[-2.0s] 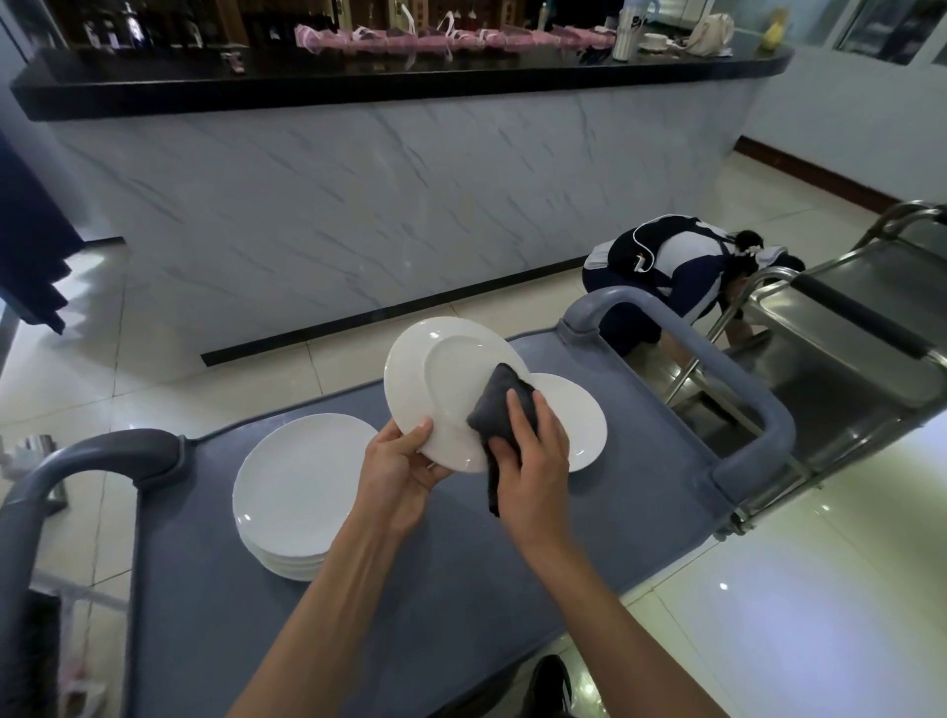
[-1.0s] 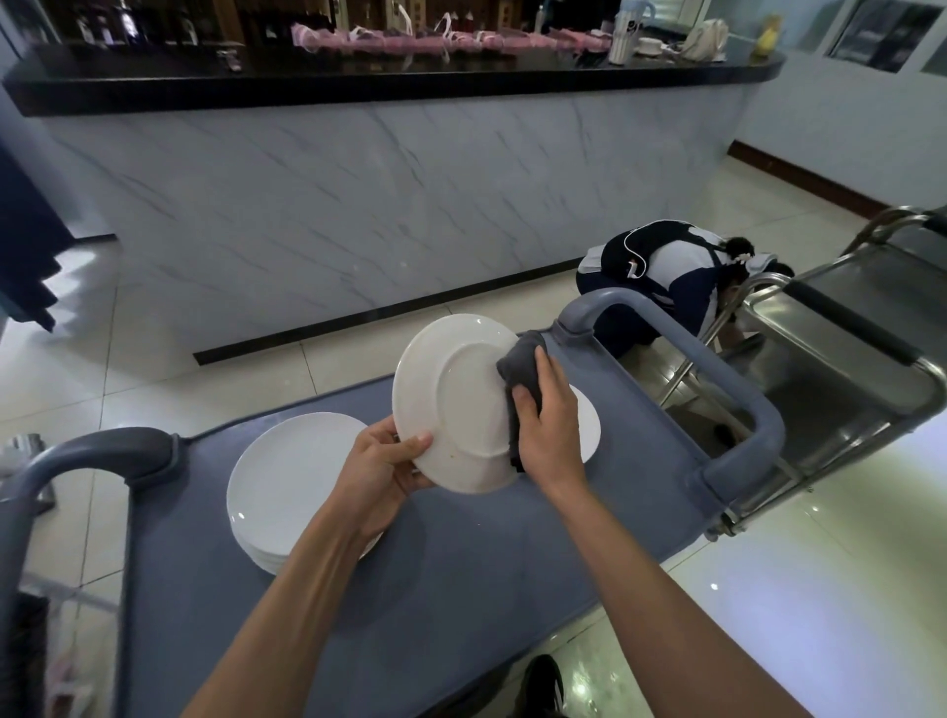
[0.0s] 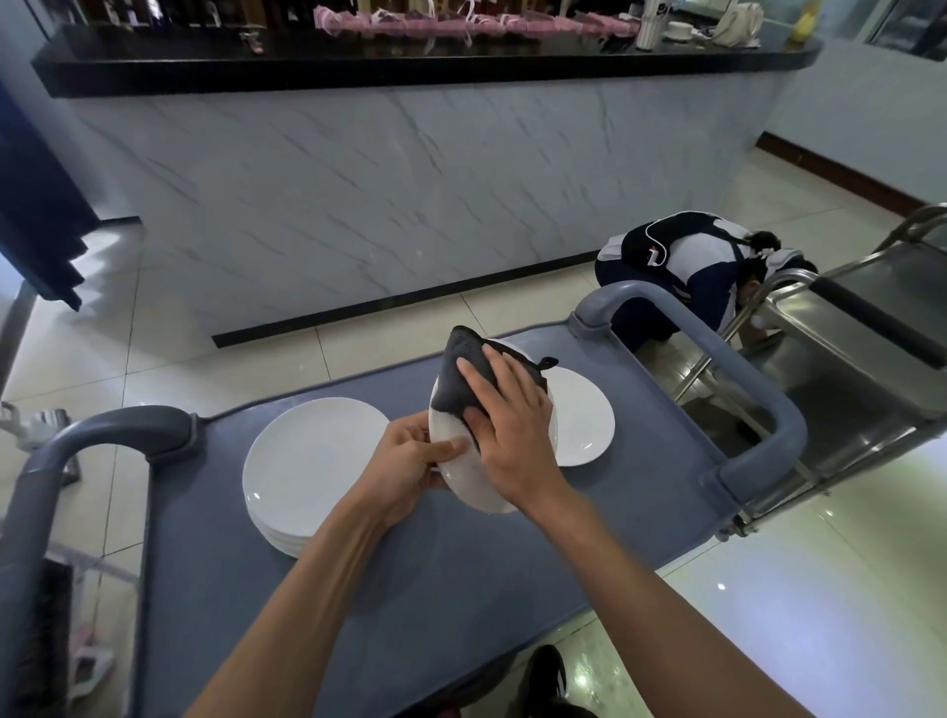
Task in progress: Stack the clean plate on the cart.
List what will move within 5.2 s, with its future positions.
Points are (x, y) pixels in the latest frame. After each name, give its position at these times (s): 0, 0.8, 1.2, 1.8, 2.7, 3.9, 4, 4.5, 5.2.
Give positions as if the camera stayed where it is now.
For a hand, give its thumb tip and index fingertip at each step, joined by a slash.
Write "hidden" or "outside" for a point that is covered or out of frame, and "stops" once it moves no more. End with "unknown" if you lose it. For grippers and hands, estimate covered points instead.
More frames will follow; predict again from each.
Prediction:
white round plate: (490, 428) (479, 413) (471, 400) (449, 383) (446, 373) (477, 440) (479, 444) (483, 454) (520, 400)
dark gray cloth: (476, 378) (496, 349) (508, 369) (469, 405) (504, 390) (468, 384) (471, 386) (500, 396) (603, 400)
left hand: (464, 442)/(474, 429) (452, 433)/(463, 412) (452, 425)/(457, 403) (424, 403)/(432, 385) (412, 405)/(421, 385) (447, 453)/(460, 435) (449, 456)/(460, 435) (451, 466)/(464, 449) (504, 399)/(516, 393)
right hand: (471, 406)/(462, 360) (495, 362)/(501, 322) (507, 390)/(513, 349) (469, 424)/(460, 391) (500, 406)/(508, 366) (467, 406)/(459, 364) (473, 408)/(467, 365) (520, 415)/(509, 376) (614, 414)/(613, 373)

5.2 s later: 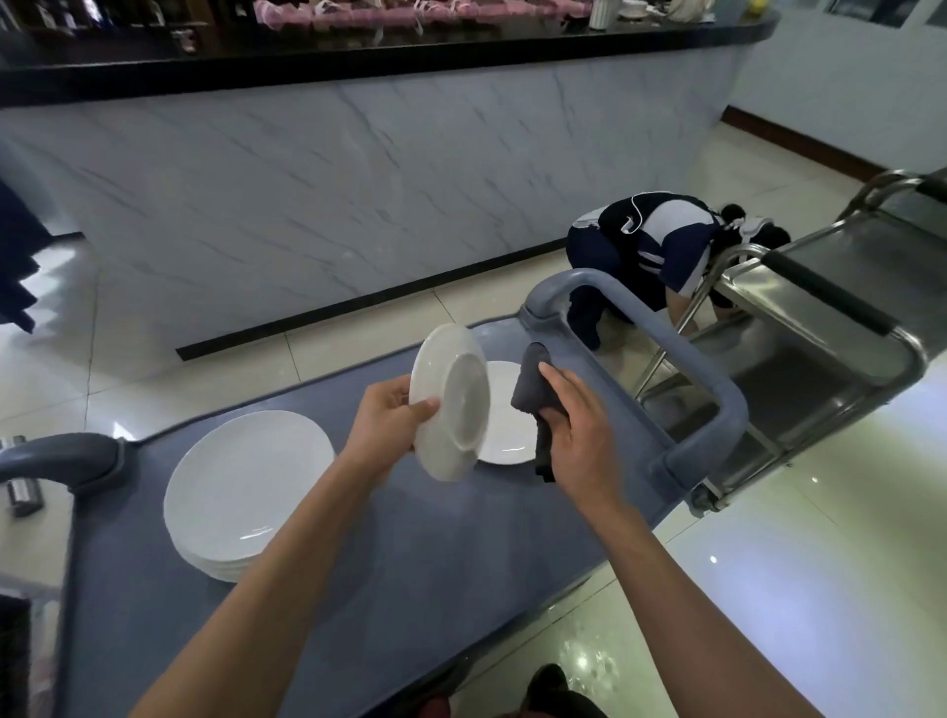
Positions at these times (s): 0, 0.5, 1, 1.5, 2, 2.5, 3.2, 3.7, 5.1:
white round plate: (450, 401) (496, 361) (500, 383) (509, 404) (504, 409) (515, 408) stops
white round plate: (249, 484) (249, 484) (249, 484) (249, 484) (249, 484) (249, 484) (249, 484) (266, 481) (270, 477)
dark gray cloth: (536, 395) (588, 376) (617, 380) (623, 398) (604, 404) (577, 394) (427, 416) (250, 422) (237, 476)
left hand: (432, 401)/(443, 395) (477, 389)/(488, 384) (513, 411)/(521, 387) (537, 445)/(538, 420) (534, 458)/(533, 441) (510, 446)/(502, 445) (339, 478)/(337, 465) (176, 505)/(167, 502) (178, 516)/(170, 510)
right hand: (548, 409)/(544, 367) (600, 390)/(598, 348) (629, 391)/(623, 355) (636, 410)/(630, 374) (617, 416)/(608, 380) (591, 404)/(580, 368) (437, 423)/(420, 389) (266, 426)/(242, 395) (253, 494)/(229, 464)

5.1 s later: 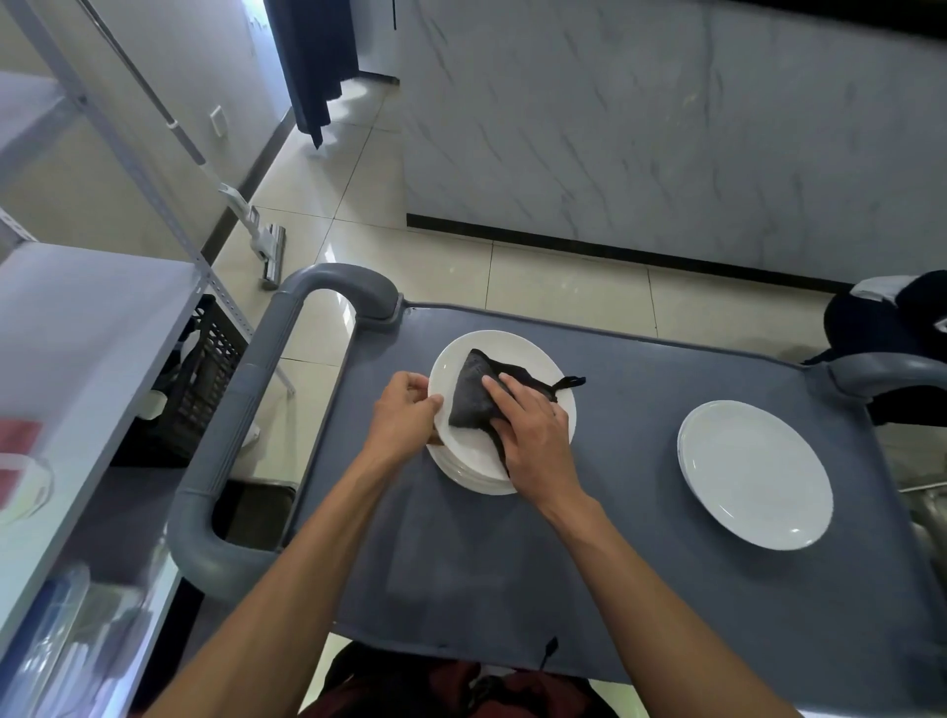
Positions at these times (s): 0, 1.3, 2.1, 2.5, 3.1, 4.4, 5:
white round plate: (502, 403) (614, 433) (752, 427) (766, 420) (707, 424) (688, 428) (673, 426)
dark gray cloth: (491, 394) (585, 398) (786, 389) (793, 437) (736, 462) (700, 360) (651, 400)
left hand: (435, 400)/(431, 391) (551, 476)/(583, 406) (706, 483)/(734, 425) (734, 488)/(752, 428) (686, 499)/(683, 428) (632, 462)/(661, 410) (601, 469)/(636, 410)
right hand: (497, 418)/(490, 379) (584, 429)/(572, 383) (787, 423)/(777, 371) (785, 474)/(781, 415) (738, 493)/(719, 439) (691, 390)/(679, 336) (637, 437)/(626, 384)

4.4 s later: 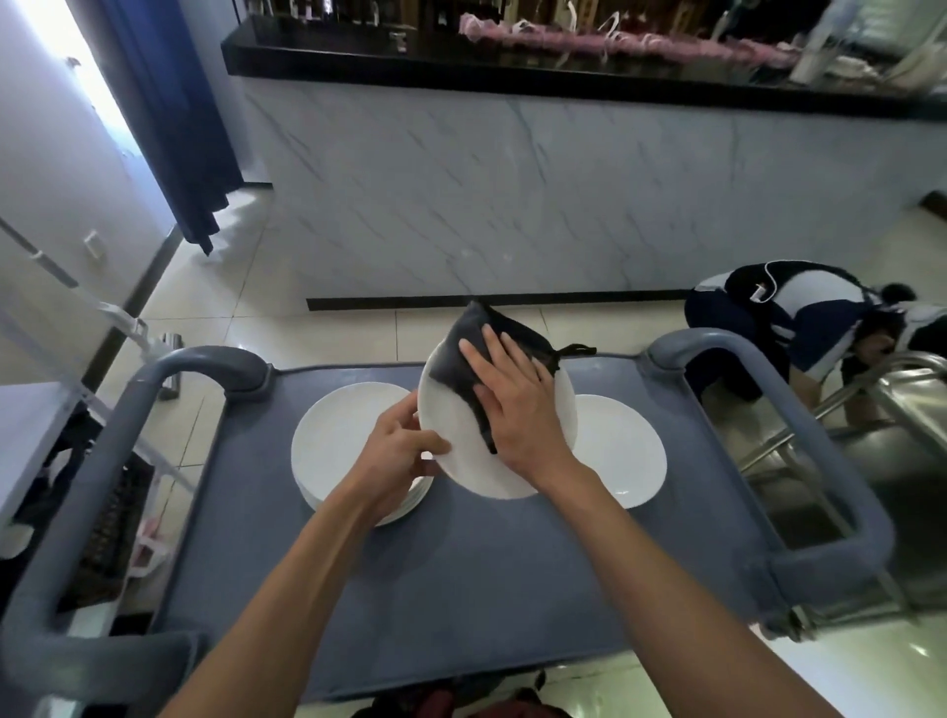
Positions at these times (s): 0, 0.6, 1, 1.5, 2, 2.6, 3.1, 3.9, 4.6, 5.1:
white round plate: (496, 413) (477, 414) (471, 421) (470, 401) (470, 382) (466, 385) (472, 404) (469, 444) (477, 427) (492, 417)
dark gray cloth: (484, 355) (450, 394) (447, 373) (505, 364) (489, 404) (489, 407) (528, 380) (503, 383) (529, 412) (553, 427)
left hand: (448, 450)/(462, 401) (420, 461)/(443, 406) (412, 458)/(437, 403) (419, 447)/(435, 396) (430, 437)/(437, 386) (424, 439)/(434, 391) (419, 447)/(438, 402) (416, 451)/(467, 402) (417, 419)/(506, 394) (427, 423)/(449, 405)
right hand: (481, 380)/(466, 341) (445, 427)/(429, 386) (445, 404)/(428, 362) (504, 387)/(496, 349) (480, 431)/(479, 390) (481, 428)/(484, 389) (522, 400)/(533, 359) (512, 399)/(514, 343) (543, 424)/(532, 388) (574, 426)/(569, 404)

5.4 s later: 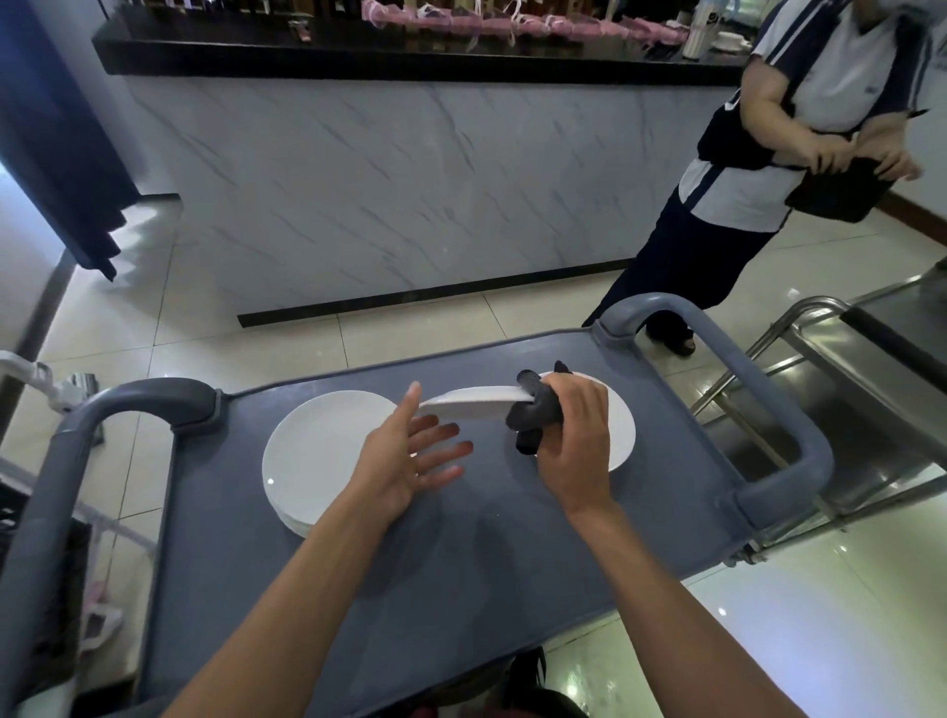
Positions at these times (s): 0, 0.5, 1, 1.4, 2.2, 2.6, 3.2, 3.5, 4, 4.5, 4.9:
white round plate: (473, 401) (455, 410) (442, 396) (457, 389) (463, 378) (471, 385) (486, 404) (487, 413) (488, 419) (484, 419) (479, 417)
dark gray cloth: (534, 407) (513, 437) (502, 418) (480, 416) (500, 409) (528, 395) (534, 366) (503, 357) (477, 369) (469, 360) (489, 346)
left hand: (423, 390)/(443, 420) (431, 413)/(435, 411) (419, 408)/(424, 393) (433, 410)/(443, 392) (434, 408)/(442, 389) (441, 414)/(451, 394) (456, 431)/(460, 409) (463, 436)/(468, 416) (462, 435)/(473, 417) (458, 433)/(470, 410) (459, 440)/(464, 407)
right hand: (555, 405)/(546, 387) (536, 436)/(519, 405) (510, 422)/(515, 365) (483, 422)/(495, 375) (504, 422)/(516, 380) (526, 404)/(547, 370) (538, 372)/(548, 333) (511, 374)/(514, 330) (471, 391)/(468, 346) (467, 369)/(465, 332) (493, 351)/(497, 317)

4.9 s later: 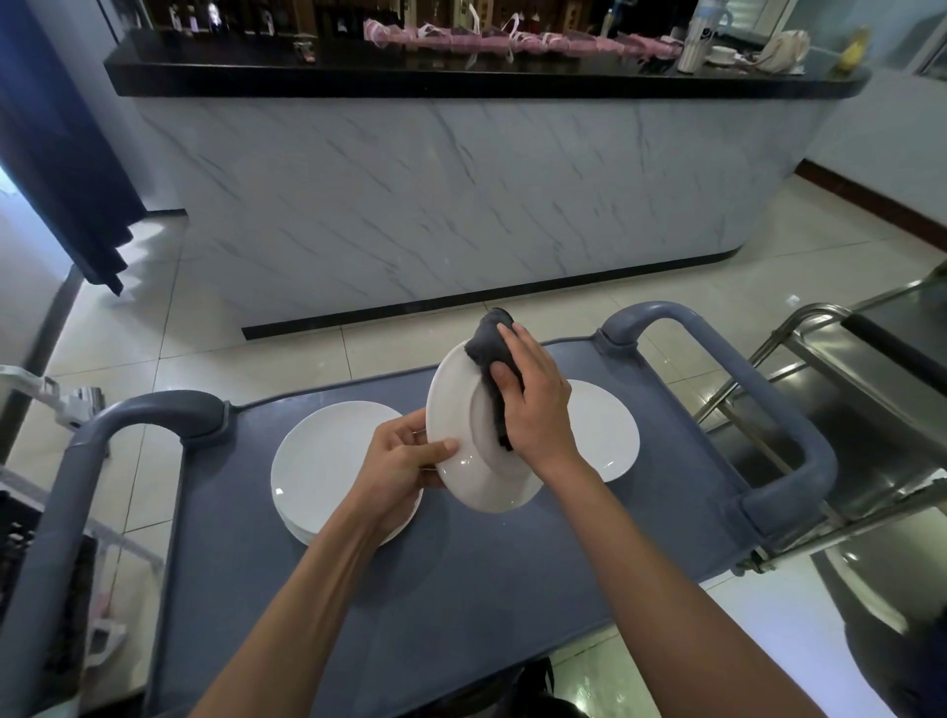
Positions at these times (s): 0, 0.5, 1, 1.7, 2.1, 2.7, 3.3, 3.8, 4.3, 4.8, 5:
white round plate: (487, 425) (477, 408) (469, 393) (461, 382) (461, 381) (477, 407) (491, 434) (490, 436) (506, 441) (555, 436) (561, 408)
dark gray cloth: (496, 355) (523, 369) (498, 388) (486, 415) (513, 397) (531, 372) (487, 376) (472, 388) (501, 388) (579, 387) (619, 385)
left hand: (467, 448)/(472, 416) (448, 438)/(453, 407) (436, 420)/(443, 395) (428, 409)/(431, 386) (424, 411)/(433, 388) (431, 436)/(443, 418) (452, 453)/(464, 431) (456, 452)/(468, 427) (478, 454)/(488, 428) (529, 434)/(540, 421) (540, 408)/(555, 396)
right hand: (500, 360)/(503, 327) (524, 382)/(532, 342) (498, 406)/(494, 372) (480, 444)/(477, 405) (513, 416)/(519, 376) (532, 382)/(538, 344) (478, 389)/(471, 353) (462, 419)/(465, 366) (506, 407)/(503, 365) (590, 405)/(588, 365) (627, 401)/(629, 360)

